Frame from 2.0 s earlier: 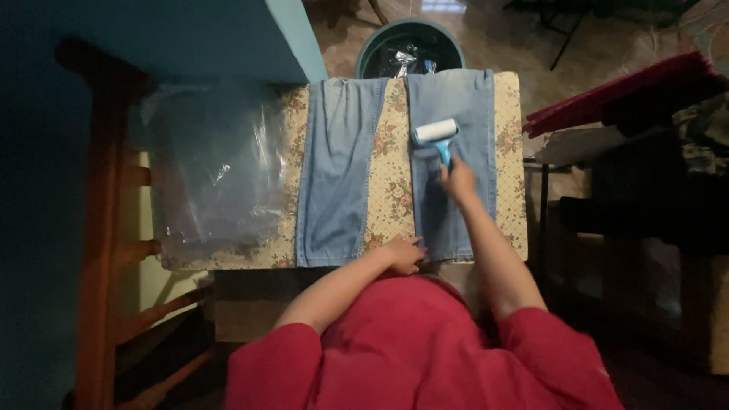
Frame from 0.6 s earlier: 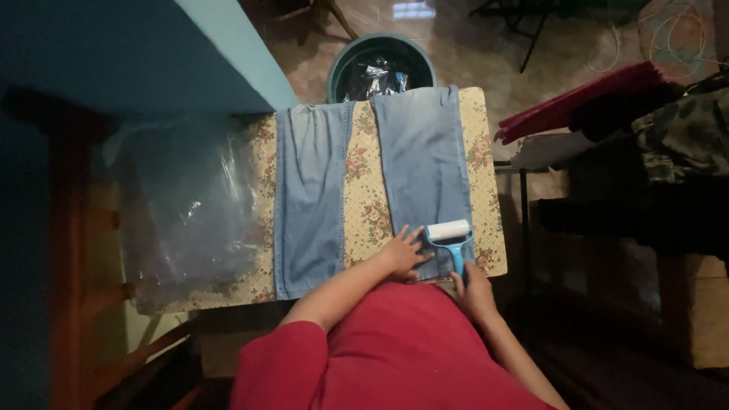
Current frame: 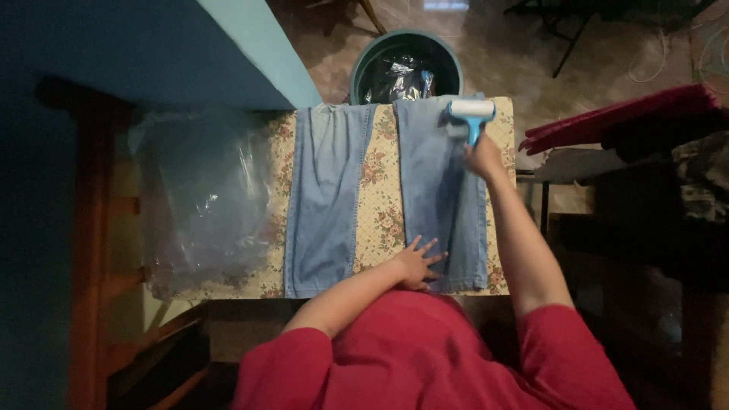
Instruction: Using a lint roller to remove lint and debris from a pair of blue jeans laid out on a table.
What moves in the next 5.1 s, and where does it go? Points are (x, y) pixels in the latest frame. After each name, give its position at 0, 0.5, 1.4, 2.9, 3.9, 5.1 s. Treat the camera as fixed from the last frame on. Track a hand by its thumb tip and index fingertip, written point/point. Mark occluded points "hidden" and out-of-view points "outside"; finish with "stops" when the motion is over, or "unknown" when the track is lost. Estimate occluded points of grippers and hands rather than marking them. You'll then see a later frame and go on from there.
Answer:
blue-handled lint roller: (472, 117) (451, 143) (349, 177) (322, 226) (356, 160) (434, 199)
left hand: (430, 291)/(440, 278) (432, 278)/(433, 273) (360, 283)/(356, 273) (345, 290)/(336, 263) (345, 287)/(335, 255) (358, 276)/(353, 246)
right hand: (459, 147)/(470, 143) (446, 176)/(458, 166) (349, 211)/(359, 203) (323, 259)/(332, 245) (357, 193)/(364, 181) (427, 231)/(437, 224)

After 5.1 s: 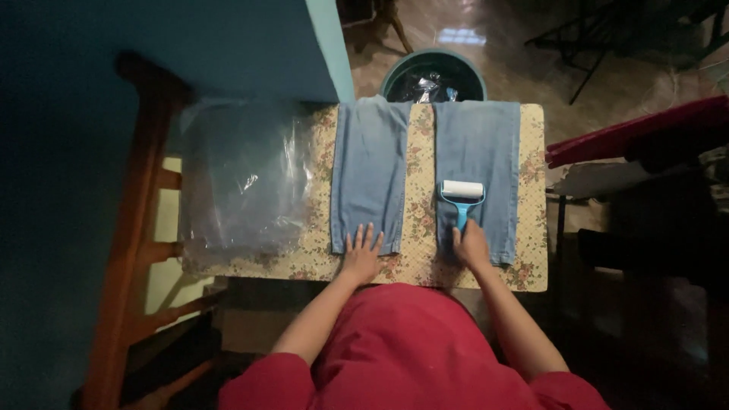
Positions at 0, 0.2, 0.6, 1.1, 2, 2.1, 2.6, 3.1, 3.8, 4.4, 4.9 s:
blue-handled lint roller: (462, 197) (451, 203) (395, 168) (365, 233) (359, 233) (357, 202) (371, 243) (397, 150) (461, 220) (481, 205) (498, 132)
left hand: (387, 263)/(384, 234) (386, 280)/(389, 251) (388, 282)/(387, 263) (370, 284)/(364, 254) (358, 282)/(355, 263) (359, 280)/(354, 263) (366, 275)/(356, 270) (370, 260)/(363, 259) (439, 277)/(446, 264) stops
right hand: (454, 227)/(464, 222) (442, 236)/(450, 232) (394, 194)/(398, 191) (368, 263)/(375, 255) (367, 264)/(374, 254) (361, 232)/(367, 226) (379, 272)/(384, 259) (401, 182)/(407, 172) (466, 250)/(468, 239) (480, 239)/(485, 233) (497, 160)/(502, 156)

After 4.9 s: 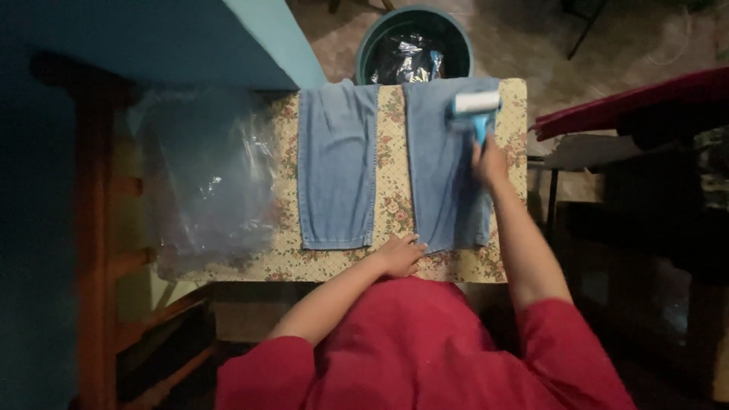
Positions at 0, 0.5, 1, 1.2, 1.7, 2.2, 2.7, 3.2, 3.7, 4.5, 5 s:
blue-handled lint roller: (477, 112) (480, 133) (478, 168) (466, 223) (465, 208) (433, 213) (455, 211) (444, 201) (452, 249) (488, 168) (489, 178)
light blue ripped jeans: (436, 163) (434, 169) (424, 179) (427, 195) (421, 187) (410, 176) (399, 177) (395, 177) (378, 194) (377, 189) (379, 185)
left hand: (418, 267)/(422, 257) (323, 216)/(298, 202) (314, 232)/(312, 223) (302, 277)/(302, 268) (305, 236)/(289, 223) (310, 247)/(313, 234) (307, 236)/(290, 218) (306, 246)/(311, 232) (297, 296)/(297, 295) (310, 172)/(298, 165) (317, 137)/(313, 131)
right hand: (476, 143)/(482, 138) (476, 170)/(497, 155) (473, 197)/(490, 183) (466, 252)/(479, 237) (470, 231)/(482, 224) (443, 240)/(450, 224) (457, 236)/(468, 227) (443, 228)/(453, 210) (453, 276)/(461, 265) (478, 177)/(506, 161) (452, 111)/(476, 97)

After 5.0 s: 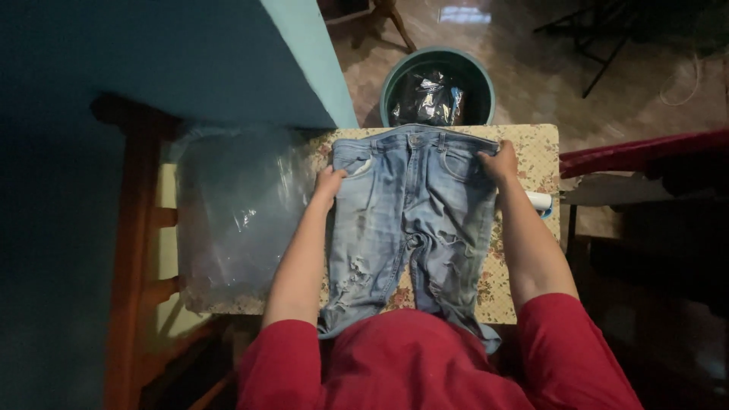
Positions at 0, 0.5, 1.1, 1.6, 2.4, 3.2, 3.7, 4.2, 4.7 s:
light blue ripped jeans: (410, 222) (410, 223) (428, 260) (445, 203) (412, 220) (412, 222) stops
left hand: (348, 172)/(343, 166) (340, 140)/(325, 139) (410, 245)/(416, 227) (399, 84)/(382, 55) (380, 269)/(370, 259) (369, 295)/(372, 283) (364, 318)/(364, 301) (359, 323)/(358, 320) (344, 308)/(349, 310)
right hand: (479, 150)/(502, 138) (519, 128)/(516, 137) (477, 237)/(510, 218) (526, 140)/(534, 130) (426, 284)/(431, 265) (374, 335)/(374, 332) (424, 274)/(429, 275) (425, 280)/(434, 274) (414, 299)/(422, 301)

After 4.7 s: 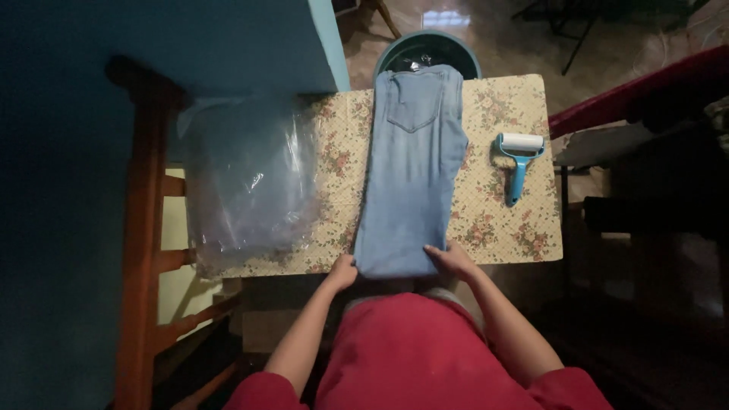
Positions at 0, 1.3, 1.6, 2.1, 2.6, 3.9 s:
blue-handled lint roller: (521, 157) (521, 157) (521, 157) (521, 157) (521, 157) (439, 128)
left hand: (355, 266)/(360, 268) (390, 237)/(383, 236) (380, 230)/(373, 227) (379, 215)/(375, 217) (376, 223)/(368, 221) (412, 232)/(401, 197)
right hand: (424, 246)/(430, 250) (443, 221)/(445, 215) (454, 221)/(448, 211) (471, 192)/(475, 186) (460, 206)/(466, 204) (441, 157)/(452, 141)

